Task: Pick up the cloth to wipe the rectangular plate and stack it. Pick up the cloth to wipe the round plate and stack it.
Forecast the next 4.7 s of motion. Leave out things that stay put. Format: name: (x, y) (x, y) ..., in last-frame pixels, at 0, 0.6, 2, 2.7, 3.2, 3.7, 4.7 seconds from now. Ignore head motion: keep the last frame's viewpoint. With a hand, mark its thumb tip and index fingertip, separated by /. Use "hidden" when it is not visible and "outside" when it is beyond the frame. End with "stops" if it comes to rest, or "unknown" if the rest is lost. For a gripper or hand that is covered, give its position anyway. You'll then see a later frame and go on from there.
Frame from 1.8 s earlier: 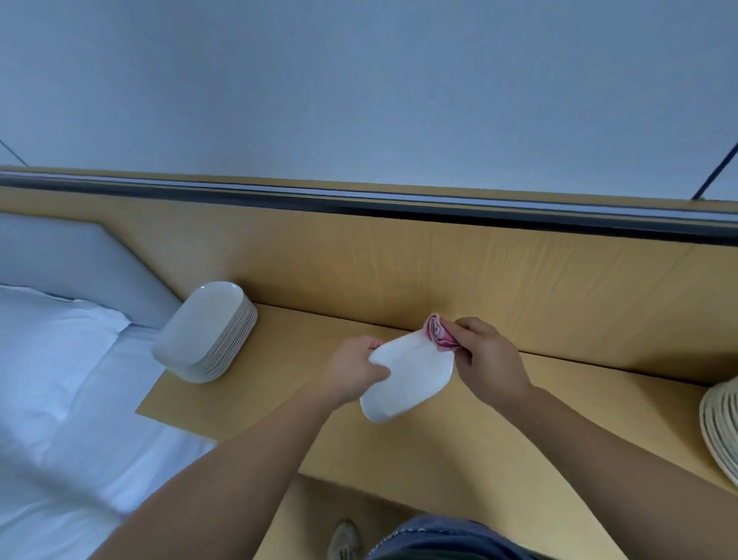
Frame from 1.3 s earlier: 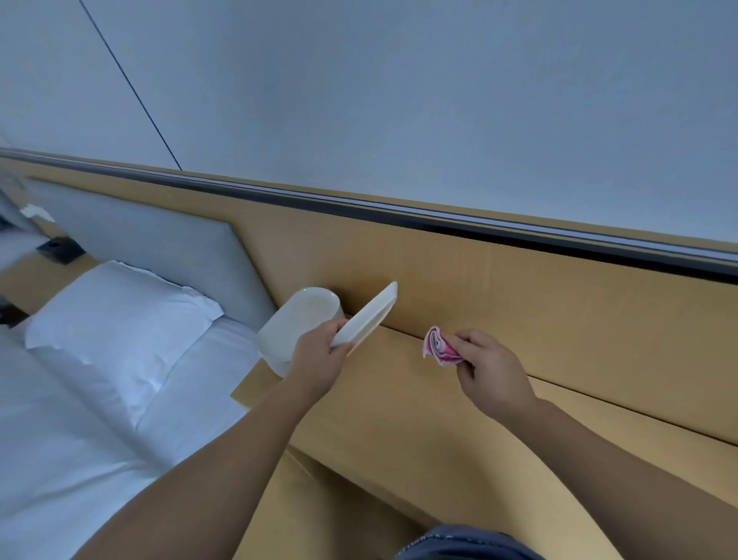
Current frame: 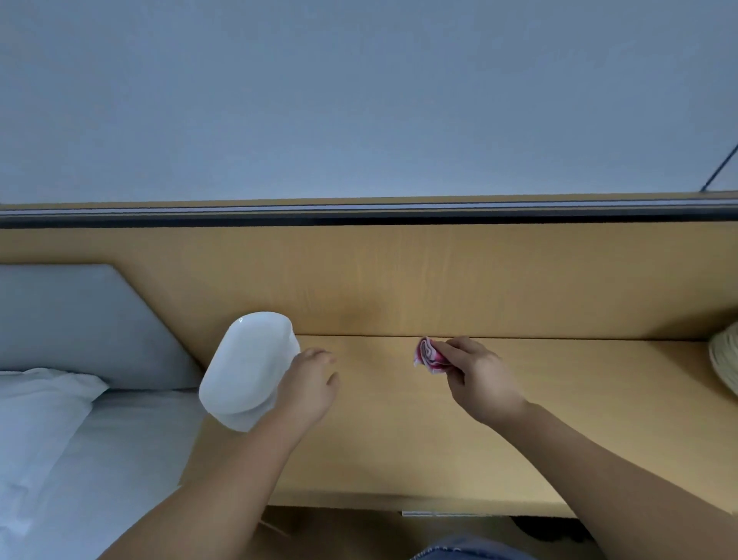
pink cloth: (430, 354) outside outside outside (679, 369) (612, 373) (530, 356)
white round plate: hidden outside outside outside (670, 362) (595, 368) (577, 371)
left hand: (334, 370)/(333, 353) (620, 374)/(617, 363) outside (702, 319)/(699, 314) (547, 371)/(546, 363) (508, 389)/(508, 383) (522, 414)/(507, 363)
right hand: (462, 373)/(429, 344) outside outside outside (662, 368)/(694, 387) (596, 369)/(627, 386) (541, 374)/(532, 353)

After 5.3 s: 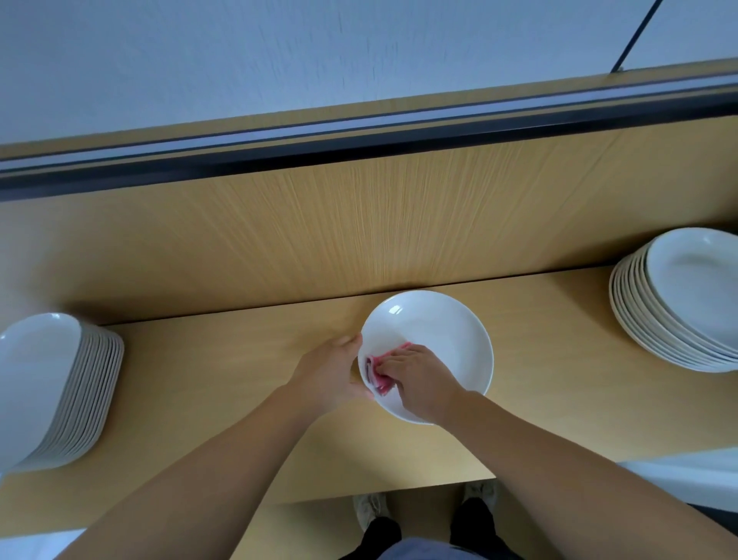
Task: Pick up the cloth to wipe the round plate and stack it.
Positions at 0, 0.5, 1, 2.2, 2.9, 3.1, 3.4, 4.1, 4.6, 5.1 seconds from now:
pink cloth: (383, 369) (431, 405) (403, 326) (435, 413) (535, 363) (541, 352) (546, 325) (547, 302) (430, 335) (405, 337)
white round plate: (427, 356) (424, 351) (423, 352) (424, 353) (422, 351) (425, 349) (427, 333) (473, 358) (418, 371) (399, 380)
left hand: (377, 392)/(366, 327) (377, 384)/(371, 338) (388, 391)/(384, 368) (384, 389)/(373, 376) (448, 404)/(455, 371) (448, 404)/(457, 367) (430, 369)/(435, 355) (448, 314)/(443, 335) (403, 380)/(393, 364) (389, 393)/(373, 345)
right hand: (397, 382)/(385, 392) (443, 400)/(451, 403) (423, 328)/(405, 328) (463, 411)/(437, 415) (544, 372)/(528, 357) (552, 365)/(536, 350) (554, 338)/(543, 325) (553, 316)/(541, 298) (438, 343)/(424, 327) (432, 369)/(420, 334)

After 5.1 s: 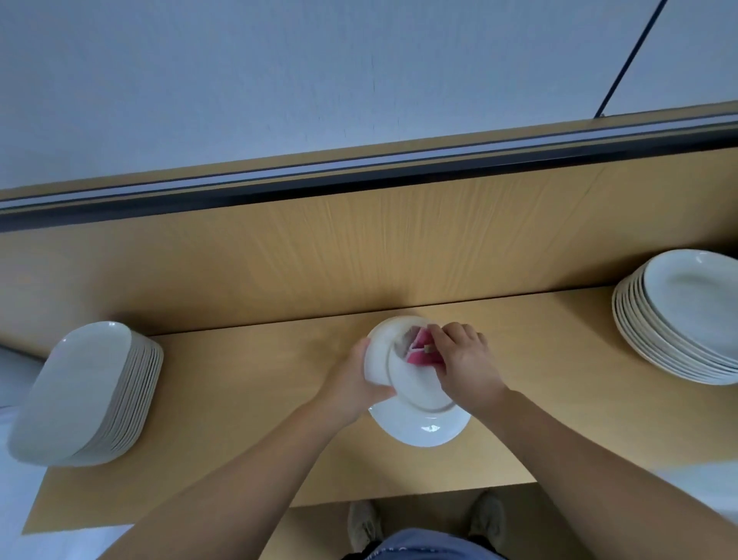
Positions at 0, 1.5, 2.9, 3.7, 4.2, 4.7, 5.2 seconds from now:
pink cloth: (421, 346) (399, 320) (459, 344) (473, 349) (482, 363) (474, 372) (431, 330)
white round plate: (417, 380) (425, 378) (430, 383) (426, 369) (431, 369) (431, 363) (437, 361)
left hand: (409, 391)/(394, 350) (404, 388)/(376, 339) (416, 408)/(394, 348) (409, 391)/(391, 340) (412, 391)/(394, 349) (416, 382)/(398, 342) (420, 374)/(403, 336)
right hand: (446, 377)/(435, 343) (416, 337)/(396, 322) (466, 351)/(444, 339) (479, 361)/(465, 334) (483, 373)/(470, 350) (489, 400)/(458, 365) (438, 354)/(411, 336)

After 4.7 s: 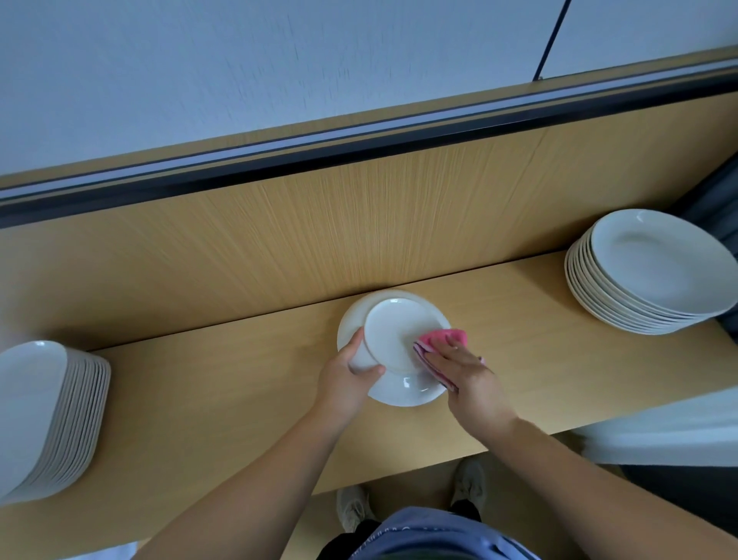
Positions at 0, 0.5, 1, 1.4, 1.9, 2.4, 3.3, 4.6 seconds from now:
pink cloth: (438, 350) (393, 313) (431, 336) (418, 349) (429, 310) (380, 329) (318, 358) outside
white round plate: (395, 346) (402, 345) (401, 345) (399, 342) (386, 328) (264, 332) (197, 378) hidden
white round plate: (664, 262) (664, 262) (664, 262) (664, 262) (664, 262) (664, 262) hidden outside
left hand: (382, 366)/(361, 329) (385, 359)/(365, 322) (385, 362)/(364, 325) (388, 362)/(362, 325) (388, 339)/(375, 321) (280, 396)/(262, 358) (201, 439)/(216, 418) (609, 251)/(589, 255)
right hand: (454, 376)/(422, 345) (402, 336)/(374, 321) (440, 360)/(418, 342) (435, 354)/(406, 345) (440, 307)/(408, 301) (407, 328)/(370, 328) (329, 358)/(309, 358) outside/(731, 256)

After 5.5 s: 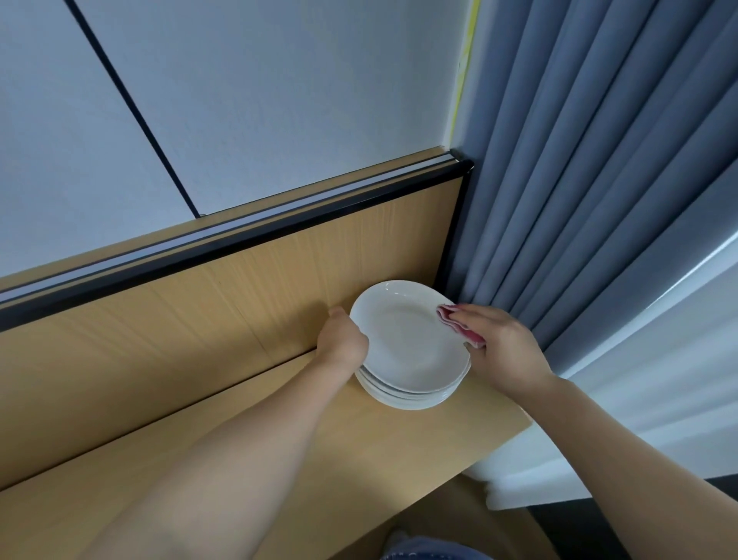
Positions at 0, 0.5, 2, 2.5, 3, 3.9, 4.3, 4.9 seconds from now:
pink cloth: (459, 324) (396, 315) (172, 466) (136, 507) (139, 544) (151, 467) (188, 456) (186, 554)
white round plate: (409, 335) (300, 388) outside outside outside outside outside outside
left hand: (350, 332)/(342, 320) (275, 351)/(273, 354) outside/(107, 501) outside/(104, 504) outside/(109, 504) outside/(138, 537) outside/(139, 537) outside/(132, 549)
right hand: (469, 332)/(446, 311) (416, 326)/(383, 301) (177, 485)/(158, 454) (130, 531)/(114, 494) outside/(113, 550) (182, 474)/(172, 479) (202, 480)/(178, 457) outside

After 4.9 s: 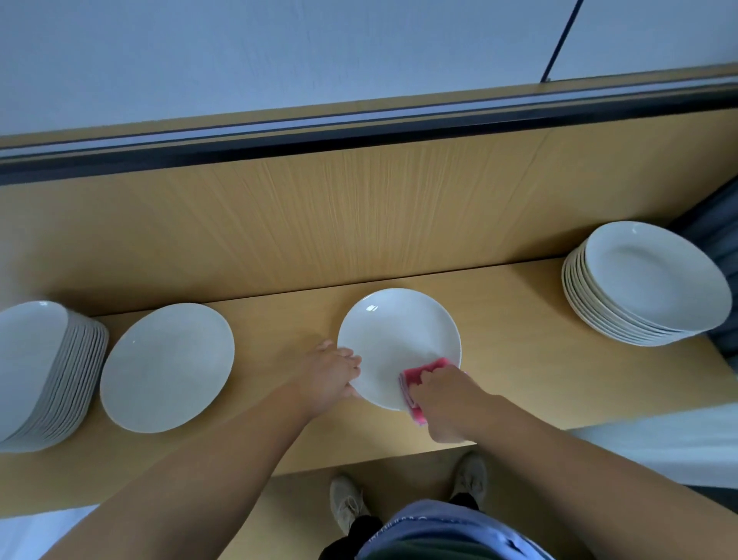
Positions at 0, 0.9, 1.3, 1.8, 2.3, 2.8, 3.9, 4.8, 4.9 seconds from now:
pink cloth: (419, 386) (473, 332) (474, 317) (496, 250) (482, 249) (402, 268) (359, 286) (370, 293) (378, 295)
white round plate: (399, 349) (400, 346) (396, 338) (424, 293) (424, 309) (371, 322) (365, 334) (369, 342) (369, 343)
left hand: (360, 381)/(356, 370) (442, 395)/(425, 368) (415, 385)/(422, 363) (412, 286)/(395, 296) (411, 268)/(404, 295) (357, 319)/(329, 271) (343, 343)/(339, 306) (358, 365)/(342, 306) (357, 365)/(340, 307)
right hand: (434, 412)/(424, 399) (494, 344)/(478, 348) (497, 327)/(477, 331) (511, 261)/(501, 272) (500, 261)/(484, 269) (421, 270)/(400, 280) (376, 292)/(346, 267) (377, 300)/(359, 280) (387, 303)/(369, 281)

